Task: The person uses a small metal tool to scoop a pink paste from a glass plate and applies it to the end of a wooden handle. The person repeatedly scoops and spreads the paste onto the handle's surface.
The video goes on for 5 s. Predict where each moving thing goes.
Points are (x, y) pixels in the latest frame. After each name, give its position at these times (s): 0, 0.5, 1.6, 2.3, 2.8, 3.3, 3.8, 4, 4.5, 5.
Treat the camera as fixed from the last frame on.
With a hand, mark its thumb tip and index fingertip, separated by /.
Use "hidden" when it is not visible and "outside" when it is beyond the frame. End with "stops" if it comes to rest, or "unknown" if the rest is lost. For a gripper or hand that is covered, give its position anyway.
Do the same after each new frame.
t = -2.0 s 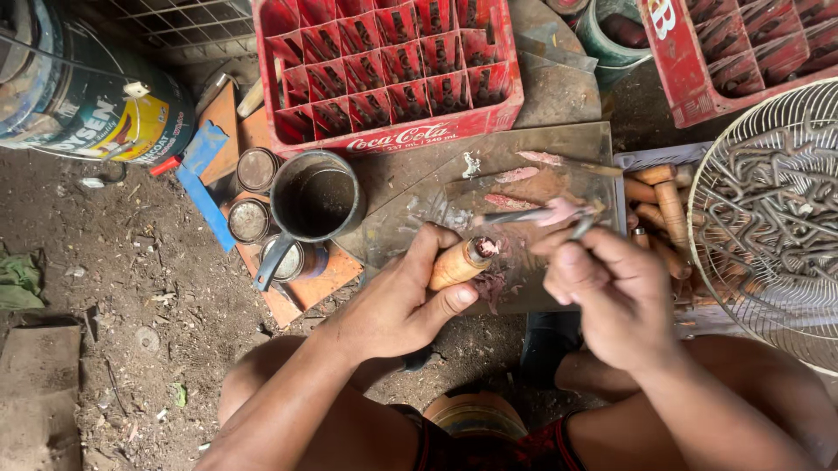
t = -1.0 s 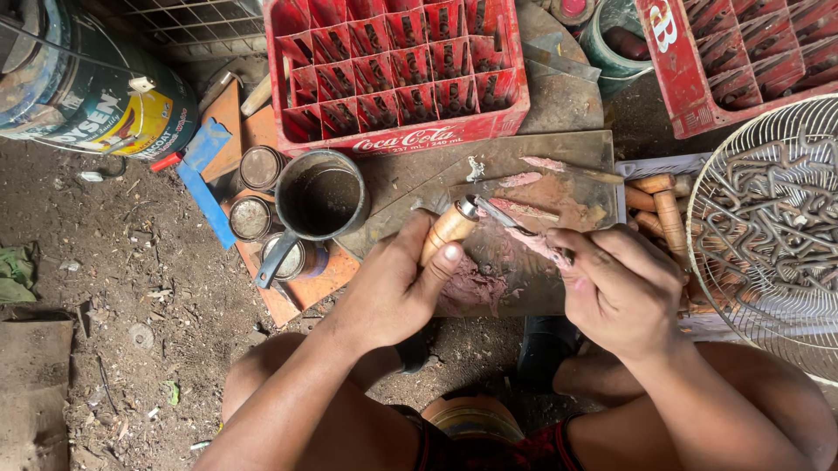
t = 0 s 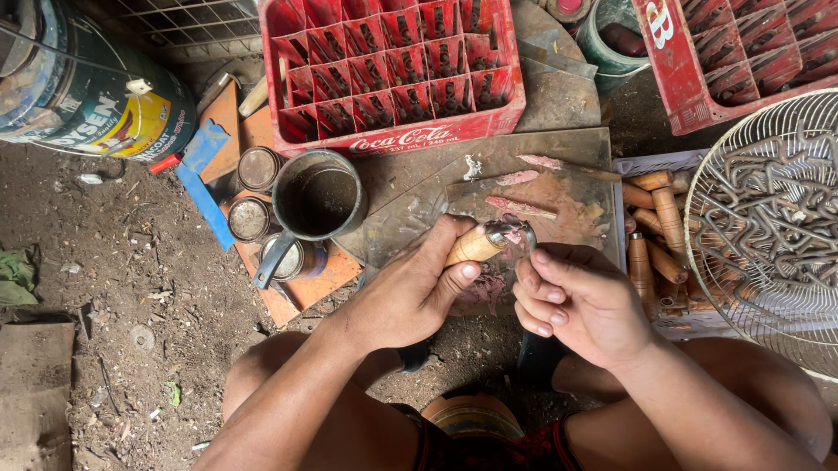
wooden handle with metal ferrule: (473, 246) (469, 259) (465, 261) (462, 265) (468, 266) (475, 266) (469, 279) (475, 288) (466, 285) (466, 285)
bent metal rod: (525, 232) (569, 220) (585, 238) (579, 227) (554, 247) (520, 264) (523, 267) (544, 259) (590, 230) (580, 244)
left hand: (475, 269)/(472, 238) (465, 274)/(480, 251) (463, 278)/(467, 248) (465, 286)/(466, 244) (473, 286)/(464, 245) (475, 289)/(465, 250) (465, 289)/(465, 269) (467, 294)/(473, 269) (458, 294)/(474, 267) (459, 289)/(470, 266)
right hand: (545, 252)/(550, 289) (595, 237)/(616, 281) (616, 259)/(603, 266) (594, 249)/(623, 264) (559, 280)/(591, 286) (517, 304)/(537, 301) (529, 291)/(550, 294) (547, 285)/(567, 286) (612, 257)/(630, 269) (603, 270)/(625, 275)

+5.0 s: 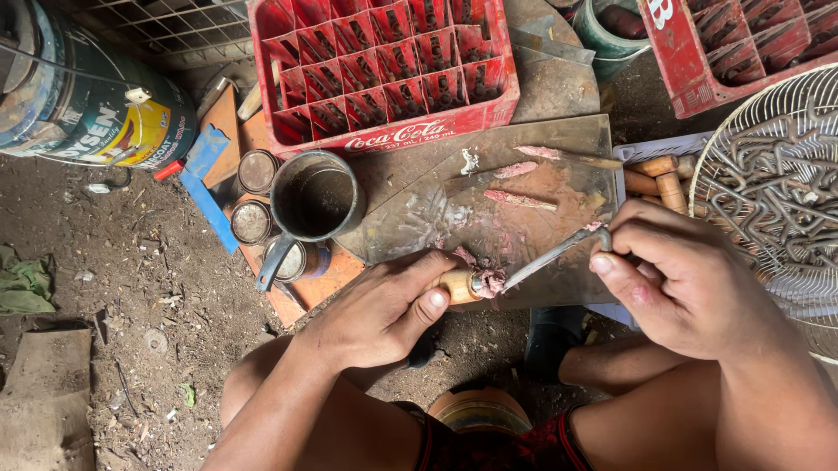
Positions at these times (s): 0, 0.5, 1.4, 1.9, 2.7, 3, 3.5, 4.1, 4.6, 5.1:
wooden handle with metal ferrule: (458, 285) (458, 260) (472, 280) (476, 295) (476, 289) (476, 294) (478, 266) (480, 262) (481, 275) (469, 372)
bent metal rod: (574, 239) (569, 224) (523, 266) (557, 235) (573, 245) (576, 233) (571, 228) (526, 259) (551, 244) (547, 324)
left hand: (451, 290)/(463, 266) (454, 275)/(446, 255) (494, 303)/(477, 280) (498, 329)/(485, 300) (472, 303)/(472, 282) (476, 305)/(474, 283) (481, 288)/(456, 271) (484, 287)/(459, 265) (494, 292)/(477, 266) (490, 317)/(499, 397)
right hand: (598, 266)/(620, 271) (592, 250)/(611, 252) (520, 285)/(543, 283) (562, 251)/(578, 246) (584, 250)/(595, 250) (589, 235)/(601, 235) (602, 244)/(602, 229) (539, 286)/(537, 270) (568, 262)/(568, 250) (556, 303)/(549, 289)

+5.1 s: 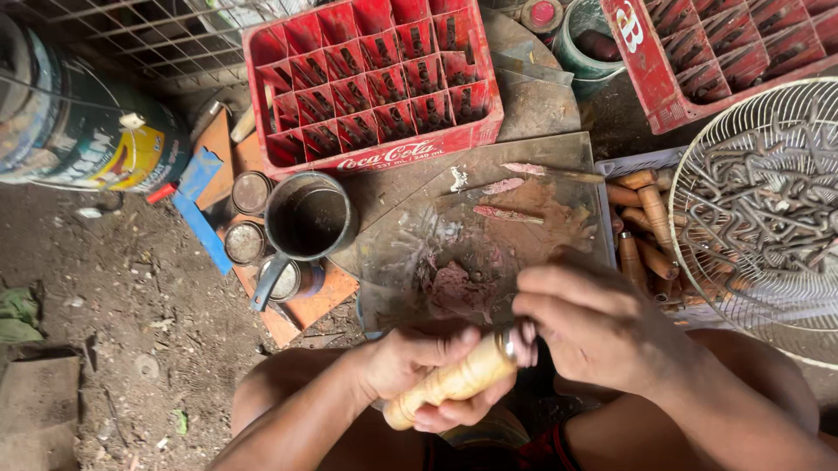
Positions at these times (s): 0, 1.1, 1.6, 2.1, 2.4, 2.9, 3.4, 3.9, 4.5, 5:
wooden handle with metal ferrule: (454, 378) (471, 302) (461, 305) (469, 296) (468, 298) (459, 302) (441, 300) (450, 296) (449, 277) (462, 293)
bent metal rod: (529, 330) (543, 257) (561, 248) (529, 261) (516, 277) (508, 279) (576, 215) (546, 233) (535, 242) (515, 258)
left hand: (473, 325)/(485, 402) (481, 329)/(482, 298) (474, 325)/(463, 297) (473, 321)/(448, 294) (473, 322)/(451, 292) (469, 318)/(456, 291) (453, 316)/(432, 292) (464, 317)/(441, 280) (450, 300)/(430, 258) (473, 312)/(449, 273)
right hand: (538, 309)/(530, 296) (560, 267)/(565, 272) (583, 249)/(595, 241) (543, 287)/(543, 273) (523, 302)/(529, 292) (516, 295)/(528, 292) (593, 225)/(601, 223) (563, 242)/(576, 242) (562, 255)/(568, 244) (523, 285)/(531, 278)

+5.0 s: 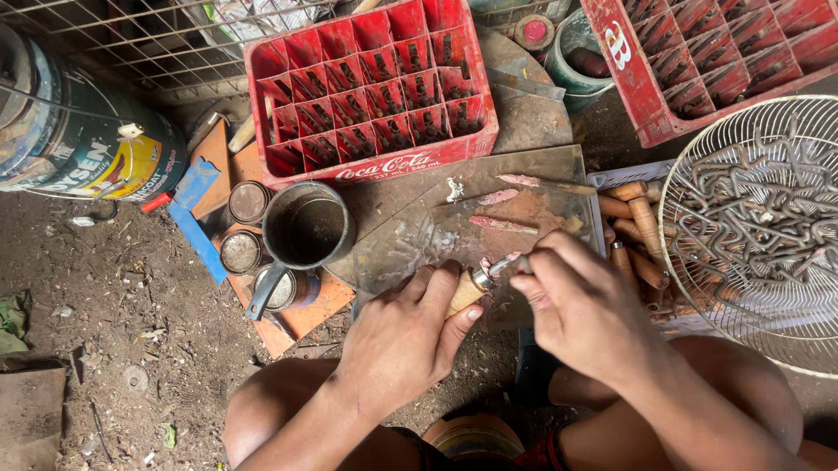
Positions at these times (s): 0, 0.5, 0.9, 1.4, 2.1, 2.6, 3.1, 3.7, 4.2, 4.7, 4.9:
wooden handle with metal ferrule: (463, 293) (459, 289) (460, 310) (457, 307) (455, 289) (463, 293) (476, 266) (467, 284) (472, 293) (459, 285) (466, 306)
bent metal rod: (516, 259) (498, 263) (534, 243) (538, 254) (548, 234) (547, 245) (513, 249) (503, 248) (517, 245) (552, 254) (547, 255)
left hand: (475, 312)/(451, 274) (471, 304)/(447, 274) (479, 338)/(459, 308) (468, 330)/(464, 295) (462, 308)/(443, 268) (476, 312)/(464, 270) (465, 311)/(448, 251) (484, 300)/(468, 301) (498, 318)/(479, 288) (460, 299)/(472, 284) (463, 322)/(481, 302)
right hand: (523, 285)/(531, 278) (508, 289)/(518, 284) (555, 253)/(564, 246) (557, 255)/(576, 259) (574, 239)/(576, 232) (562, 256)/(571, 253) (518, 273)/(527, 273) (519, 278)/(525, 265) (533, 260)/(551, 257) (590, 252)/(600, 252) (566, 251)/(581, 253)

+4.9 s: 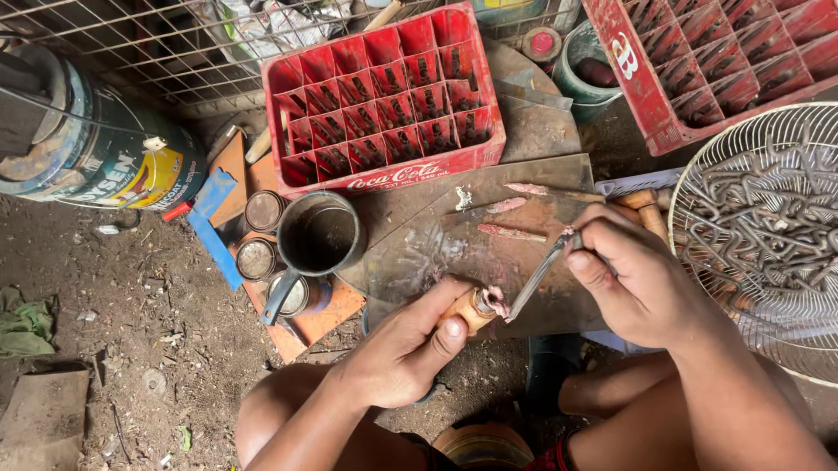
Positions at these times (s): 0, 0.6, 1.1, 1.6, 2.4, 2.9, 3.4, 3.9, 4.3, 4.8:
wooden handle with metal ferrule: (469, 311) (467, 301) (473, 290) (477, 298) (474, 303) (498, 313) (485, 299) (493, 279) (471, 295) (475, 303)
bent metal rod: (550, 260) (553, 254) (514, 269) (510, 268) (527, 266) (557, 257) (529, 254) (551, 223) (617, 232) (569, 237)
left hand: (465, 326)/(485, 307) (471, 315)/(463, 300) (476, 305)/(449, 289) (473, 297)/(474, 288) (487, 318)/(478, 293) (493, 321)/(506, 321) (506, 311)/(486, 298) (513, 298)/(490, 273) (493, 315)/(466, 275) (497, 328)/(470, 279)
right hand: (568, 257)/(584, 259) (576, 258)/(590, 252) (517, 290)/(528, 285) (522, 291)/(539, 281) (536, 279)/(544, 271) (560, 253)/(571, 242) (540, 280)/(550, 267) (563, 230)/(575, 226) (633, 207)/(635, 216) (583, 232)/(586, 225)

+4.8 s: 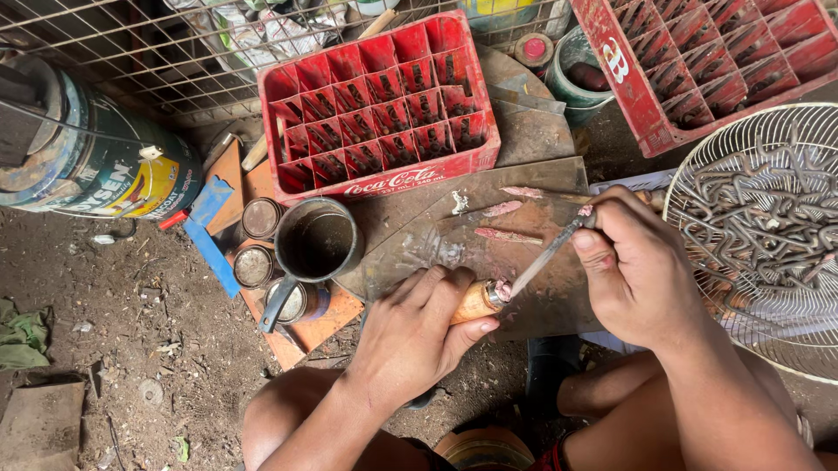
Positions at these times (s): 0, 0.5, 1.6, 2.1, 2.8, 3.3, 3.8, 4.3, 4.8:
wooden handle with metal ferrule: (473, 302) (475, 288) (449, 302) (474, 317) (473, 287) (479, 326) (479, 305) (478, 312) (474, 319)
bent metal rod: (564, 235) (526, 249) (628, 192) (548, 252) (534, 249) (514, 271) (508, 263) (525, 259) (533, 268)
left hand: (495, 328)/(468, 279) (491, 305)/(455, 282) (465, 321)/(455, 289) (466, 319)/(481, 298) (470, 299)/(464, 281) (468, 300)/(490, 330) (466, 294)/(473, 306) (483, 315)/(486, 323) (464, 319)/(486, 333)
right hand: (578, 231)/(581, 224) (539, 272)/(548, 271) (635, 184)/(642, 194) (552, 244)/(551, 240) (554, 261)/(557, 250) (538, 286)/(530, 270) (528, 282)/(532, 270) (530, 263)/(546, 257) (583, 263)/(584, 221)

